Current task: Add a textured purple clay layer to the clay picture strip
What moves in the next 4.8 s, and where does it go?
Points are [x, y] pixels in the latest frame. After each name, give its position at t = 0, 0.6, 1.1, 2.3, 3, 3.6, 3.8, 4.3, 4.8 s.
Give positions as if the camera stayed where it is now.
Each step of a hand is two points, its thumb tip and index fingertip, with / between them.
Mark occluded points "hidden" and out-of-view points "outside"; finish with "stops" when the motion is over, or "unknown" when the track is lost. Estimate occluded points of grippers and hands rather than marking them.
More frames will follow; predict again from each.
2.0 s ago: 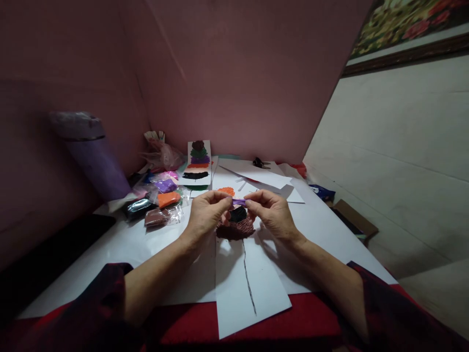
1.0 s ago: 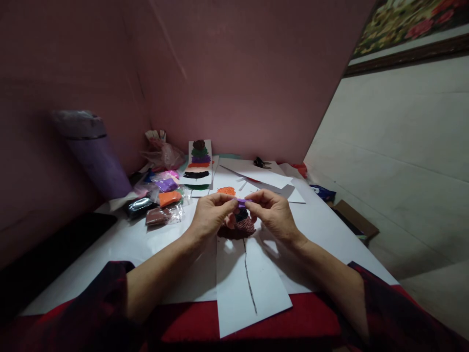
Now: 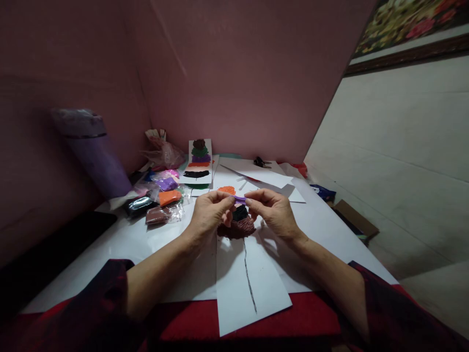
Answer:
small piece of purple clay: [240, 199] [242, 200] [240, 196] [240, 203] [239, 199] [242, 214] [242, 214] [245, 211] [241, 215]
left hand: [240, 196]/[234, 201] [247, 199]/[242, 201] [235, 191]/[231, 199] [248, 204]/[242, 206] [237, 194]/[235, 194] [244, 208]/[241, 212] [245, 209]/[240, 217] [245, 211]/[240, 212] [250, 217]/[242, 219]
right hand: [244, 199]/[245, 198] [242, 203]/[241, 196] [251, 194]/[252, 196] [240, 203]/[242, 202] [245, 197]/[247, 198] [237, 218]/[236, 208] [241, 220]/[238, 211] [245, 210]/[249, 210] [241, 220]/[240, 214]

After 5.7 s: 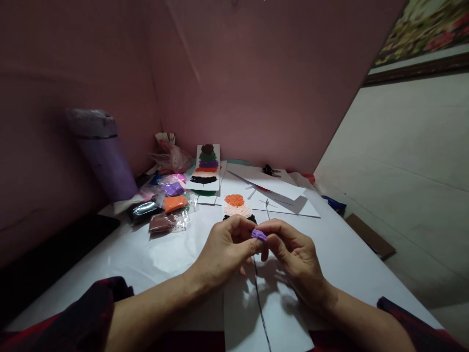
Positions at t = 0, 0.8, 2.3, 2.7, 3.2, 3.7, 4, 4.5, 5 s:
small piece of purple clay: [259, 236] [253, 228] [251, 233] [252, 229] [253, 233] [256, 231] stops
left hand: [271, 240]/[260, 235] [252, 228]/[247, 226] [263, 242]/[252, 238] [250, 228]/[243, 228] [269, 243]/[253, 232] [266, 233]/[257, 237] [267, 232]/[260, 233] [251, 229]/[245, 232] [268, 237]/[258, 234]
right hand: [264, 235]/[257, 233] [262, 224]/[267, 230] [254, 232]/[252, 235] [260, 224]/[264, 230] [258, 229]/[257, 230] [254, 235]/[256, 233] [256, 232]/[255, 230] [259, 228]/[264, 231] [254, 236]/[255, 231]

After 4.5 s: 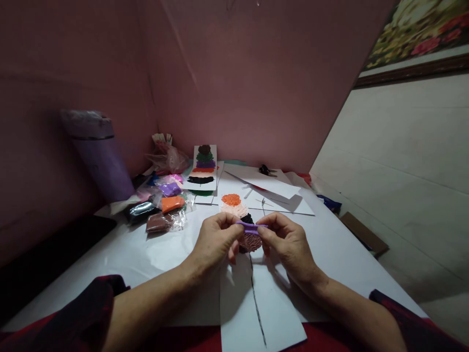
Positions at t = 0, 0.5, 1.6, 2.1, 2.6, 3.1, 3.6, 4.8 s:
left hand: [247, 226]/[241, 230] [263, 233]/[253, 231] [262, 234]/[254, 234] [245, 223]/[239, 227] [264, 235]/[250, 235] [249, 222]/[243, 222] [259, 235]/[250, 235] [258, 230]/[251, 233]
right hand: [255, 225]/[259, 229] [250, 232]/[250, 228] [250, 230]/[248, 227] [257, 222]/[262, 228] [250, 229]/[251, 231] [257, 221]/[261, 225] [250, 226]/[251, 232] [250, 227]/[252, 232]

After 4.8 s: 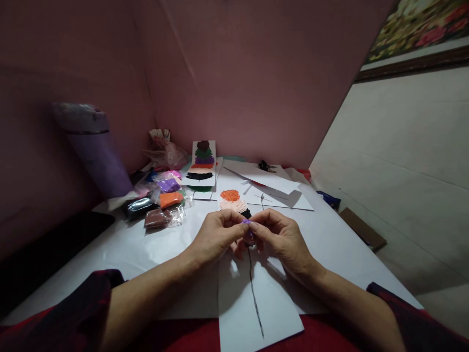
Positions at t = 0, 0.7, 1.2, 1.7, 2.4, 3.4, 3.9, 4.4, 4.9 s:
left hand: [256, 225]/[249, 228] [256, 223]/[253, 224] [255, 226]/[247, 227] [254, 223]/[250, 219] [256, 222]/[250, 231] [256, 218]/[247, 226] [254, 218]/[252, 220] [258, 221]/[251, 229] [245, 209]/[243, 211]
right hand: [248, 222]/[250, 227] [249, 223]/[246, 219] [248, 221]/[253, 227] [256, 214]/[254, 220] [248, 223]/[247, 226] [245, 225]/[249, 221] [250, 225]/[249, 218] [247, 226]/[248, 224] [255, 214]/[257, 215]

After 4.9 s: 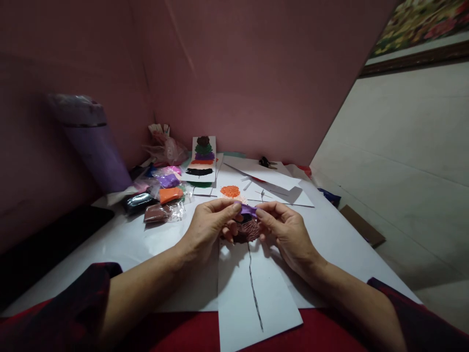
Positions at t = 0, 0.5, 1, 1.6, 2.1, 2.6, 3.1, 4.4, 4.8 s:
left hand: [245, 204]/[243, 206] [257, 216]/[253, 219] [242, 206]/[238, 212] [258, 217]/[252, 221] [241, 204]/[235, 213] [260, 221]/[251, 222] [247, 209]/[243, 216] [245, 206]/[241, 205] [260, 220]/[252, 223]
right hand: [255, 209]/[257, 210] [248, 216]/[248, 215] [258, 208]/[261, 211] [250, 215]/[249, 216] [260, 208]/[266, 212] [248, 217]/[253, 220] [255, 212]/[259, 214] [256, 208]/[259, 210] [249, 217]/[251, 219]

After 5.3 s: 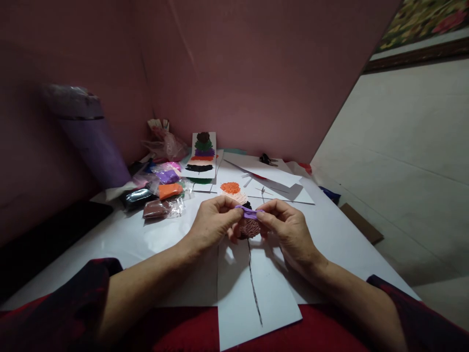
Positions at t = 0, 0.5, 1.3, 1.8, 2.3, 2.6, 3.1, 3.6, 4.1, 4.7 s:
left hand: [249, 209]/[242, 213] [255, 212]/[252, 212] [239, 206]/[235, 210] [260, 219]/[252, 221] [249, 214]/[244, 217] [244, 205]/[241, 208] [260, 216]/[251, 218] [246, 205]/[242, 206] [259, 217]/[252, 208] [255, 212]/[249, 213]
right hand: [255, 210]/[260, 216] [248, 215]/[248, 212] [261, 205]/[265, 208] [246, 216]/[251, 217] [253, 212]/[258, 217] [257, 204]/[257, 206] [250, 211]/[250, 215] [259, 203]/[258, 206] [251, 210]/[251, 214] [250, 215]/[251, 213]

